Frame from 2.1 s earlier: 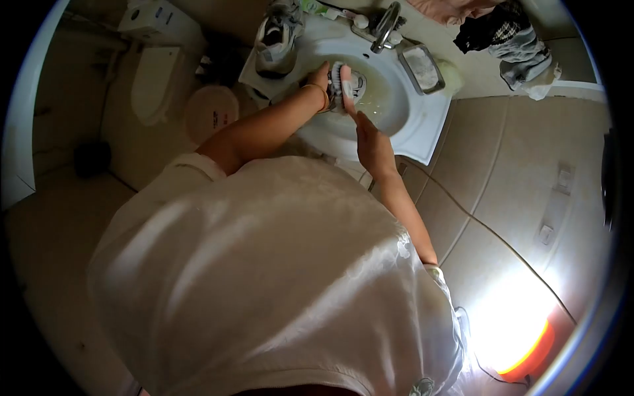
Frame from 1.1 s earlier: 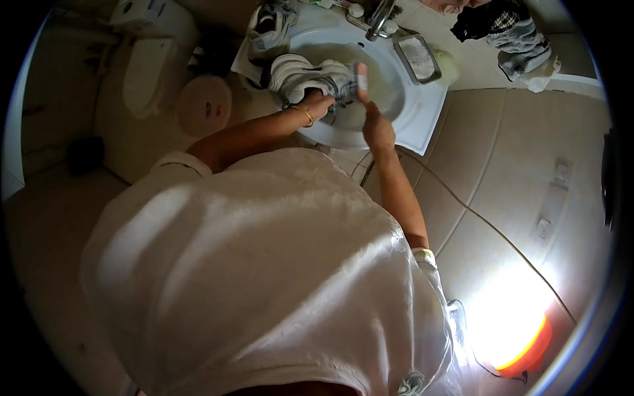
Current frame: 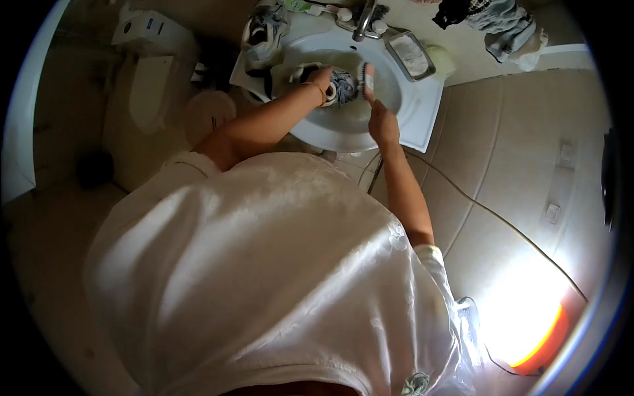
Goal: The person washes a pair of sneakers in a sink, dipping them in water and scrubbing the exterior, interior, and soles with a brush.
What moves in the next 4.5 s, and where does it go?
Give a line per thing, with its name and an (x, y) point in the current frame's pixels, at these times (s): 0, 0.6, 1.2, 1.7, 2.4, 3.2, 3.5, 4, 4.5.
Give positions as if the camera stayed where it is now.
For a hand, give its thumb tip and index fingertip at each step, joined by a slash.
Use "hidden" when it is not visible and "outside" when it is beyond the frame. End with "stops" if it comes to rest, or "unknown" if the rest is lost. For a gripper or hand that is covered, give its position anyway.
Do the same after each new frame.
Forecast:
white and gray sneaker: (327, 83) (335, 77) (333, 77) (351, 81) (337, 75) (325, 75) (324, 75) (324, 71) (326, 65)
pink scrub brush: (369, 87) (369, 98) (358, 89) (366, 103) (371, 107) (351, 84) (340, 85) (338, 78) (328, 79)
left hand: (327, 62)/(328, 74) (325, 53)/(328, 64) (343, 54)/(343, 65) (325, 58)/(345, 51) (337, 62)/(334, 61) (322, 68)/(314, 69) (331, 56)/(331, 48) (333, 61)/(329, 52) (328, 61)/(327, 50)
right hand: (371, 108)/(368, 97) (377, 117)/(374, 111) (367, 114)/(362, 100) (376, 134)/(380, 123) (389, 147)/(389, 135) (375, 91)/(367, 84) (352, 110)/(344, 89) (342, 89)/(336, 72) (334, 93)/(327, 72)

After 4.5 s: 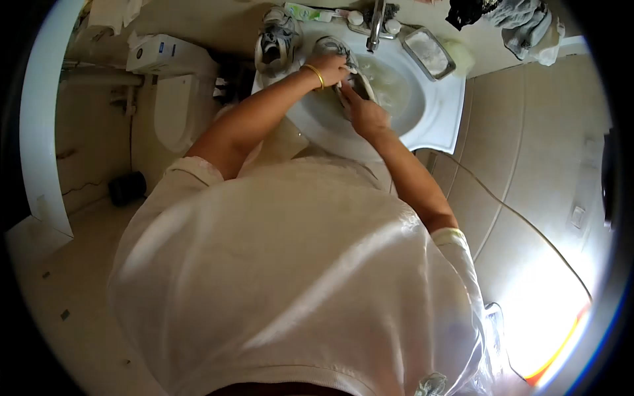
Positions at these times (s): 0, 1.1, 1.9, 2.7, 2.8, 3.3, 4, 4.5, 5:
white and gray sneaker: (345, 76) (363, 92) (349, 96) (371, 98) (370, 98) (369, 99) (365, 97) (353, 91) (353, 81)
pink scrub brush: (348, 92) (378, 92) (372, 116) (388, 128) (386, 133) (390, 125) (404, 117) (367, 131) (380, 117)
left hand: (345, 72)/(343, 60) (361, 89)/(353, 90) (365, 97)/(355, 95) (378, 111)/(369, 108) (376, 110)/(369, 103) (372, 113)/(362, 109) (332, 116)/(328, 81) (360, 82)/(360, 52) (358, 57)/(351, 37)
right hand: (356, 107)/(346, 85) (394, 103)/(388, 97) (388, 126)/(385, 119) (394, 136)/(389, 135) (397, 141)/(394, 137) (394, 130)/(396, 131) (415, 136)/(413, 120) (382, 140)/(376, 133) (390, 131)/(388, 116)

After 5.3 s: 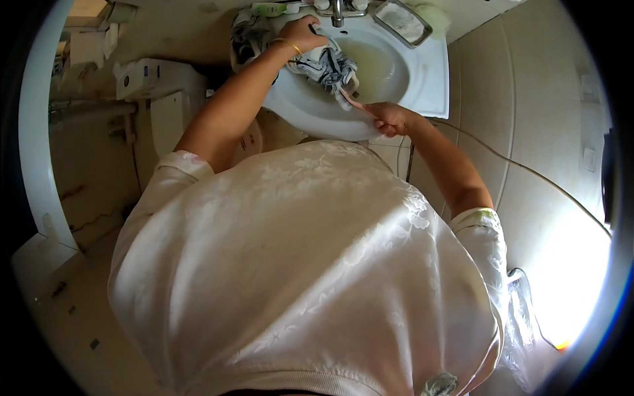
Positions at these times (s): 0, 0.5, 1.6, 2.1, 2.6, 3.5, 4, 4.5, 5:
white and gray sneaker: (324, 64) (322, 62) (326, 60) (325, 60) (326, 55) (326, 55) (331, 56) (332, 54) (328, 52)
pink scrub brush: (355, 103) (359, 92) (352, 93) (352, 91) (373, 62) (374, 74) (373, 78) (360, 83) (377, 75)
left hand: (325, 42)/(316, 24) (322, 40)/(310, 23) (326, 44)/(320, 24) (322, 44)/(314, 25) (317, 49)/(310, 30) stops
right hand: (367, 111)/(360, 112) (370, 99)/(366, 88) (368, 99)/(361, 92) (360, 91)/(359, 99) (381, 73)/(383, 70) (378, 79)/(382, 75) (378, 80)/(380, 78) (363, 79)/(355, 88) (376, 77)/(380, 76)

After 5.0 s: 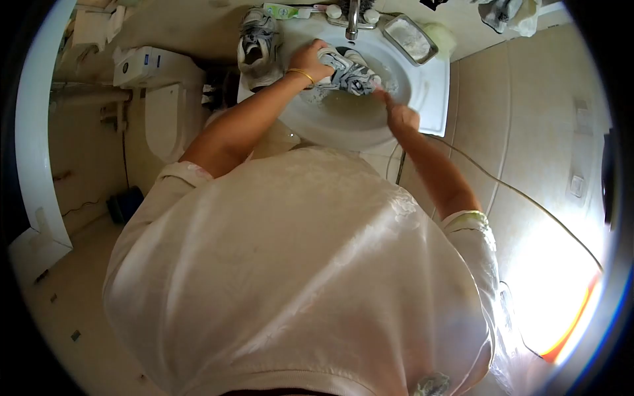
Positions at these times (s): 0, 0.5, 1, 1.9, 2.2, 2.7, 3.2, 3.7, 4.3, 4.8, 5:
pink scrub brush: (382, 96) (397, 77) (362, 74) (335, 86) (366, 70) (375, 77) (368, 63) (378, 80) (370, 70) (362, 45) (372, 56)
left hand: (329, 69)/(325, 48) (328, 81)/(319, 44) (332, 97)/(324, 64) (331, 96)/(318, 72) (329, 91)/(313, 70) (318, 73)/(319, 85) (325, 83)/(316, 72) (354, 56)/(351, 53) (354, 69)/(354, 63) stops
right hand: (382, 99)/(384, 97) (410, 100)/(406, 93) (373, 87)/(374, 91) (356, 116)/(356, 106) (379, 89)/(381, 86) (386, 93)/(382, 84) (378, 80)/(378, 75) (386, 105)/(380, 88) (374, 91)/(372, 84) (377, 67)/(370, 51) (384, 81)/(380, 67)

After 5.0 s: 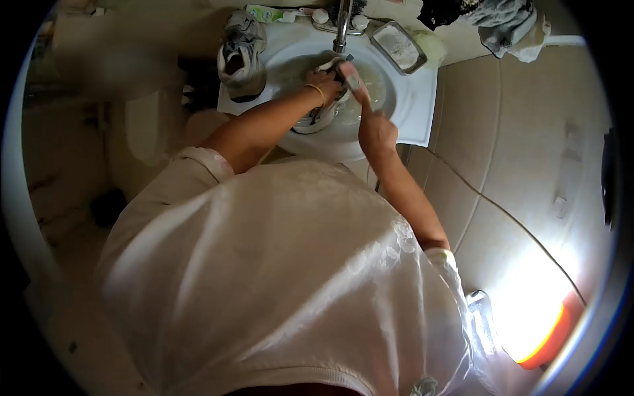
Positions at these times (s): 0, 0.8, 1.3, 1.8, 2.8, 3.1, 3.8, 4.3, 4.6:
white and gray sneaker: (322, 97) (322, 98) (317, 99) (328, 102) (313, 101) (311, 101) (306, 78) stops
pink scrub brush: (357, 85) (355, 97) (371, 112) (374, 116) (329, 99) (329, 95) (342, 104) (333, 111) (339, 115)
left hand: (334, 93)/(336, 87) (333, 97)/(332, 91) (321, 93)/(325, 89) (320, 99)/(323, 99) (315, 106)/(313, 105) (307, 101)/(305, 89) (289, 74)/(306, 75) (284, 66)/(298, 73) (282, 67)/(289, 60)
right hand: (367, 114)/(365, 96) (368, 125)/(362, 108) (379, 139)/(386, 127) (412, 130)/(409, 129) (337, 107)/(336, 100) (326, 99)/(334, 100) (348, 96)/(339, 99) (343, 116)/(345, 113) (346, 116)/(349, 114)

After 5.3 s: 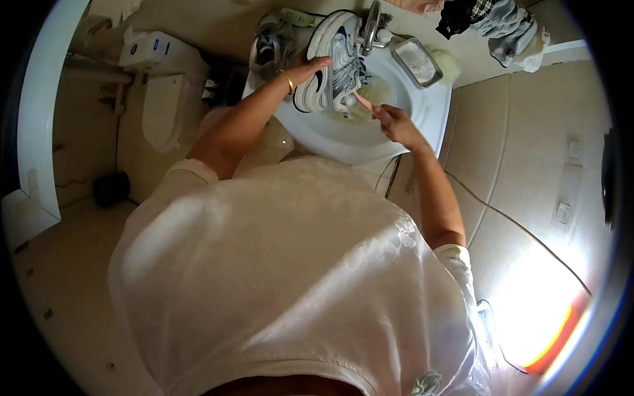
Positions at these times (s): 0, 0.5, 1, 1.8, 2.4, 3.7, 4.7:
white and gray sneaker: (331, 64) (329, 60) (338, 72) (347, 90) (339, 107) (333, 63) (233, 55)
pink scrub brush: (364, 102) (362, 102) (380, 107) (393, 104) (352, 100) (368, 101) (362, 95)
left hand: (329, 61)/(326, 56) (336, 66)/(314, 34) (351, 74)/(313, 62) (328, 74)/(341, 77) (319, 81)/(343, 92) (340, 79)/(316, 46) (195, 49)/(219, 38)
right hand: (376, 107)/(375, 120) (375, 112)/(383, 112) (398, 124)/(403, 125) (432, 114)/(430, 118) (356, 101)/(368, 107) (393, 121)/(395, 118) (284, 91)/(281, 59)

